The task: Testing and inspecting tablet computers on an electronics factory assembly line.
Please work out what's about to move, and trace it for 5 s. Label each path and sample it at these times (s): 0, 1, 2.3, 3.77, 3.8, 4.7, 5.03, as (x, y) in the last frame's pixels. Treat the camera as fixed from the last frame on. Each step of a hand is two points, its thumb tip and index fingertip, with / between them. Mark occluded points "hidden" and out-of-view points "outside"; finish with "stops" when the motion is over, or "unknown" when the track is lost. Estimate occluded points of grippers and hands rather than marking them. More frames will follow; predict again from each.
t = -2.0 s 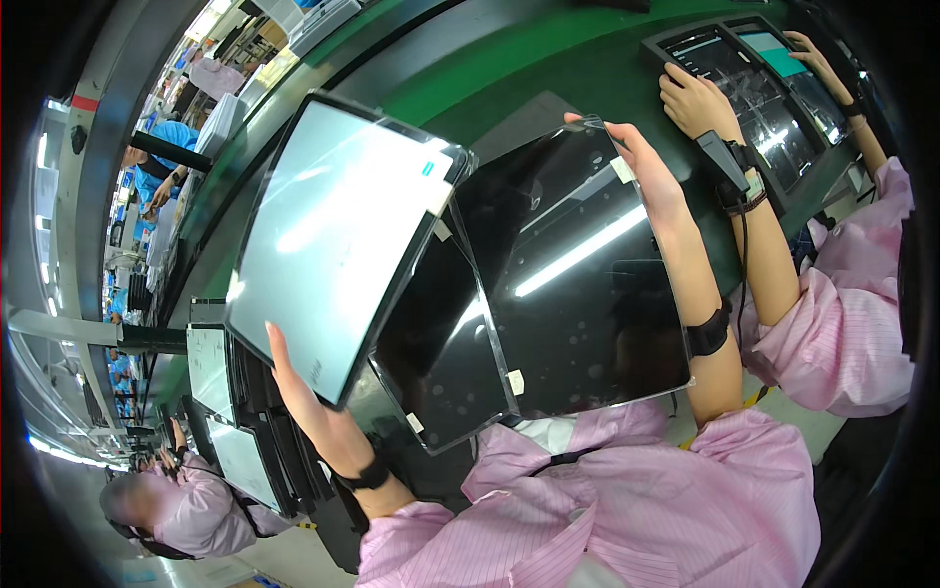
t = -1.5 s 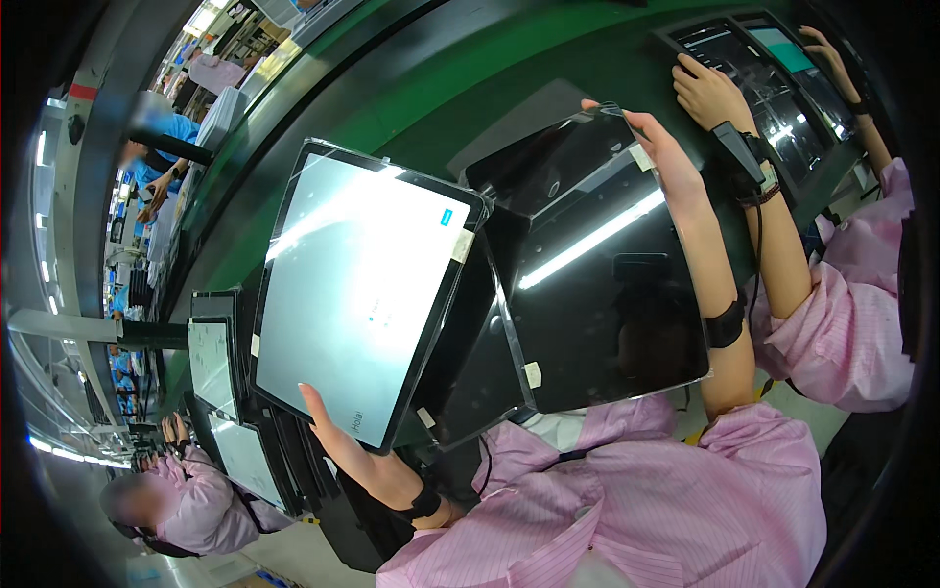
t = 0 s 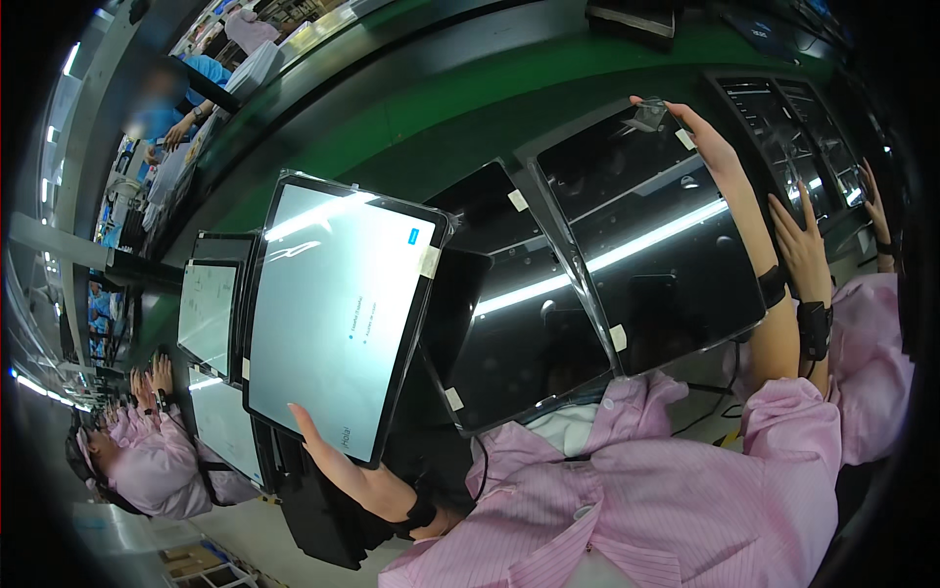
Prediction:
tablet in clear protective film: (341, 313) (394, 294) (462, 300) (400, 294) (400, 295) (485, 275) (490, 281)
left hand: (307, 415)/(304, 385) (323, 409)/(335, 382) (450, 425)/(418, 429) (338, 400)/(330, 386) (337, 401)/(329, 386) (449, 397)/(469, 409) (479, 453)/(470, 461)
right hand: (669, 107)/(636, 102) (752, 112)/(718, 91) (563, 472)/(520, 435) (661, 180)/(658, 139) (661, 180)/(658, 138) (655, 172)/(652, 129) (650, 168)/(656, 126)

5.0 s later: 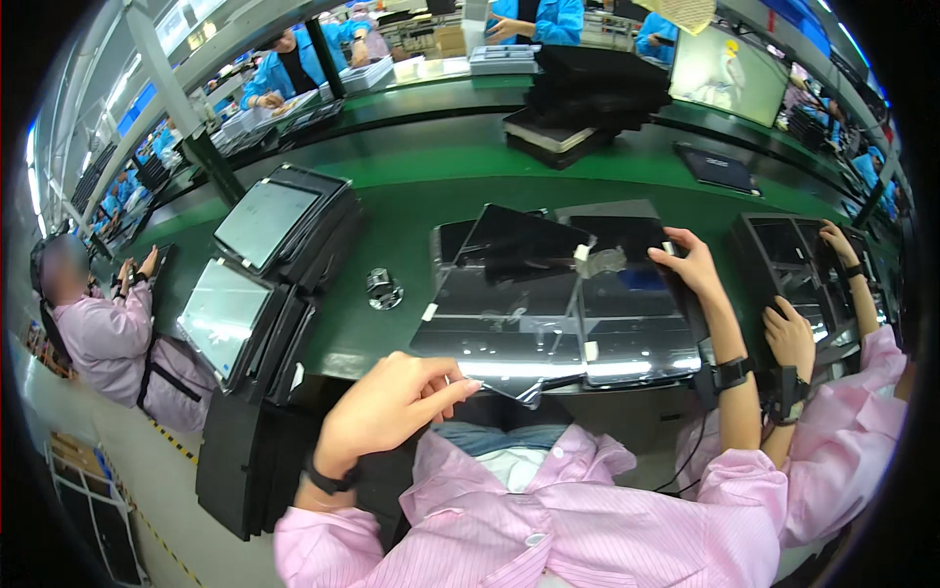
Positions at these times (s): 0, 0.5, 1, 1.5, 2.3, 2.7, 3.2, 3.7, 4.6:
tablet in clear protective film: (507, 301) (455, 288) stops
tablet in clear protective film: (634, 301) (664, 281) (586, 232) (548, 237) (600, 196) (601, 185) (605, 185) (604, 186) (604, 206)
left hand: (473, 385)/(457, 401) (631, 334)/(624, 300) (561, 306)/(531, 252) (525, 284)/(503, 249) (566, 227)/(540, 197) (569, 216)/(544, 194) (574, 206)/(551, 184) stops
right hand: (653, 255)/(667, 229) (689, 233)/(703, 220) (706, 203)/(708, 153) (655, 152)/(618, 149) (715, 113)/(672, 105) (711, 98)/(671, 100) (710, 107)/(672, 104) (705, 107)/(669, 106) (697, 123)/(659, 123)

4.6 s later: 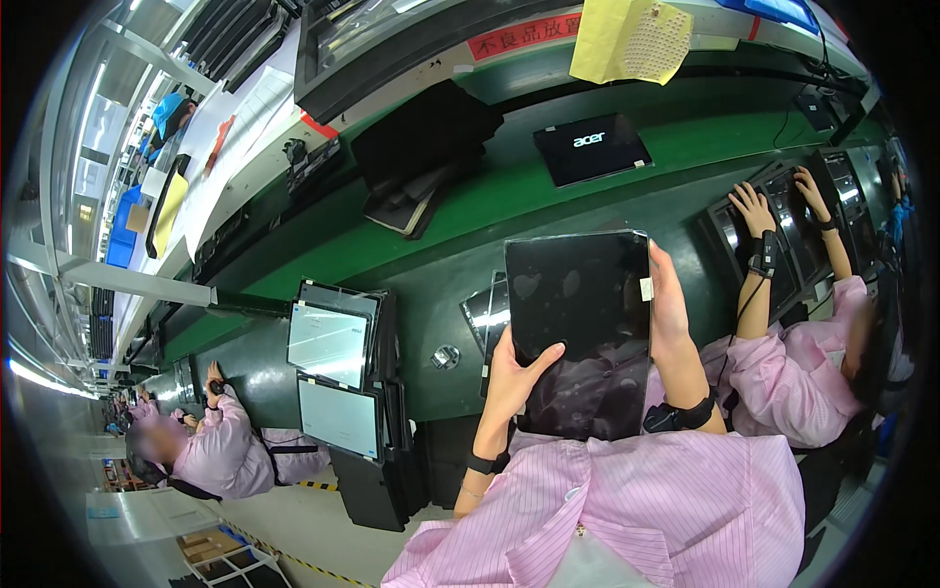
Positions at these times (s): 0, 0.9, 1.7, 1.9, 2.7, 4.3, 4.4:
tablet in clear protective film: (495, 323) (539, 333) (428, 350) (345, 355) (329, 358) (325, 349) (325, 349)
tablet in clear protective film: (582, 332) (632, 300) (618, 294) (618, 294) (618, 294) (620, 184) (616, 173)
dark-screen tablet in film: (477, 316) (477, 316) (477, 316) (477, 316) (477, 316) (538, 211) (536, 202)
black foam tray: hidden (580, 315) (580, 315) (580, 315) (580, 315) (587, 198) (583, 188)
Acer tablet with white screen: (592, 148) (592, 148) (592, 148) (592, 148) (592, 148) (435, 303) (443, 315)
left hand: (562, 348)/(543, 315) (527, 334)/(484, 322) (414, 366)/(406, 380) (330, 372)/(330, 380) (326, 369)/(340, 400) (410, 296)/(396, 292) (413, 315)/(399, 311)
right hand: (654, 245)/(621, 240) (663, 251)/(653, 257) (635, 261)/(654, 238) (637, 265)/(663, 253) (642, 281)/(661, 277) (600, 273)/(601, 226) (594, 259)/(595, 213)

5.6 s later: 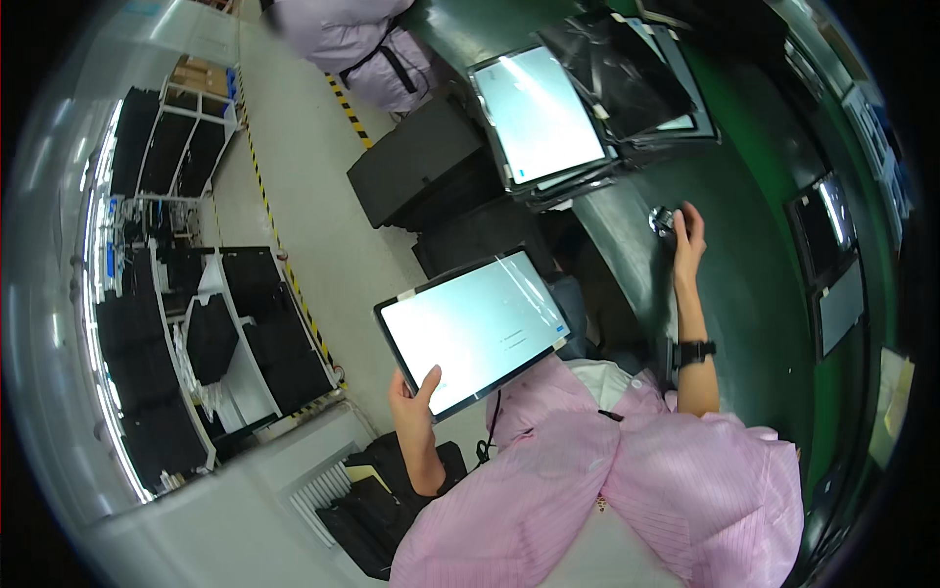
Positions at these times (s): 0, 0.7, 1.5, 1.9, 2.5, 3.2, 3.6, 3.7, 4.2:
tablet in clear protective film: (624, 76) (624, 76) (624, 76) (624, 76) (624, 76) (612, 71) (643, 65) (700, 117) (808, 355)
Acer tablet with white screen: (473, 331) (435, 390) (345, 312) (523, 159) (762, 318) (728, 284) stops
black foam tray: (416, 159) (403, 157) (456, 50) (791, 316) (749, 355) stops
left hand: (440, 370)/(430, 360) (416, 405)/(408, 413) (353, 339)/(355, 343) (467, 278)/(447, 257) (713, 349)/(721, 323) (594, 82)/(554, 74) (623, 65)/(595, 40) (676, 115)/(657, 78) (793, 412)/(835, 346)
right hand: (679, 215)/(681, 207) (442, 170)/(451, 184) (508, 211)/(535, 180) (759, 411)/(761, 397) (785, 366)/(773, 330) (796, 268)/(807, 267) (763, 251)/(769, 236) (762, 251)/(769, 232) (801, 381)/(799, 368)

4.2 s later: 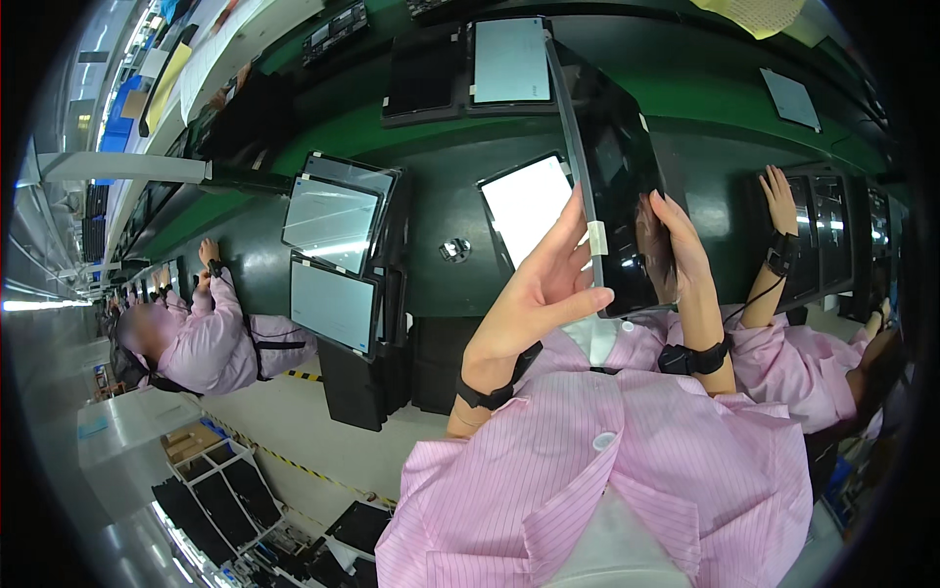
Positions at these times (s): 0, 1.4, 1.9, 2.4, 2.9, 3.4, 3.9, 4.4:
tablet in clear protective film: (617, 184) (499, 175) (506, 194) (506, 209) (513, 220) (510, 232) (607, 281) (599, 286)
left hand: (608, 294)/(581, 179) (475, 354)/(448, 249) (484, 369)/(443, 260) (460, 379)/(444, 288) (410, 383)/(401, 273) (267, 259)/(303, 212) (444, 267)/(464, 295) (390, 257)/(413, 286)
right hand: (653, 195)/(642, 187) (574, 177)/(563, 166) (572, 191)/(561, 185) (577, 204)/(565, 190) (591, 225)/(592, 183) (616, 231)/(595, 193) (507, 137)/(503, 213) (483, 187)/(511, 287)

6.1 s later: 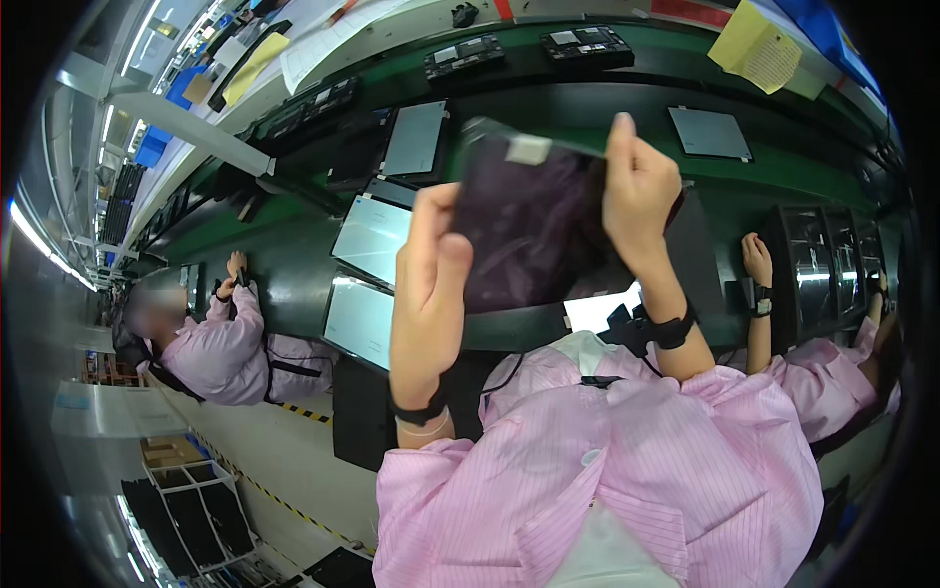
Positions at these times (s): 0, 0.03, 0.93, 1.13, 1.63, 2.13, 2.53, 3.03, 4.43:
tablet in clear protective film: (543, 223) (533, 226) (420, 382) (413, 396) (388, 415) (391, 437) (382, 362) (465, 307) (554, 272)
tablet with pale lit screen: (709, 132) (709, 132) (704, 138) (708, 126) (433, 196) (384, 221) (393, 220) stops
left hand: (456, 232)/(478, 178) (438, 216)/(453, 179) (304, 508)/(331, 454) (310, 515)/(332, 465) (301, 513)/(315, 472) (297, 515)/(320, 493) (253, 407)/(285, 380) (283, 253)/(343, 250) (374, 139)/(443, 177)
right hand: (613, 123)/(611, 168) (597, 127)/(605, 169) (675, 150)/(684, 126) (696, 131)/(694, 109) (502, 198)/(468, 196) (453, 225)/(409, 238) (499, 345)/(440, 302) (619, 381)/(623, 370) (598, 148)/(586, 155)

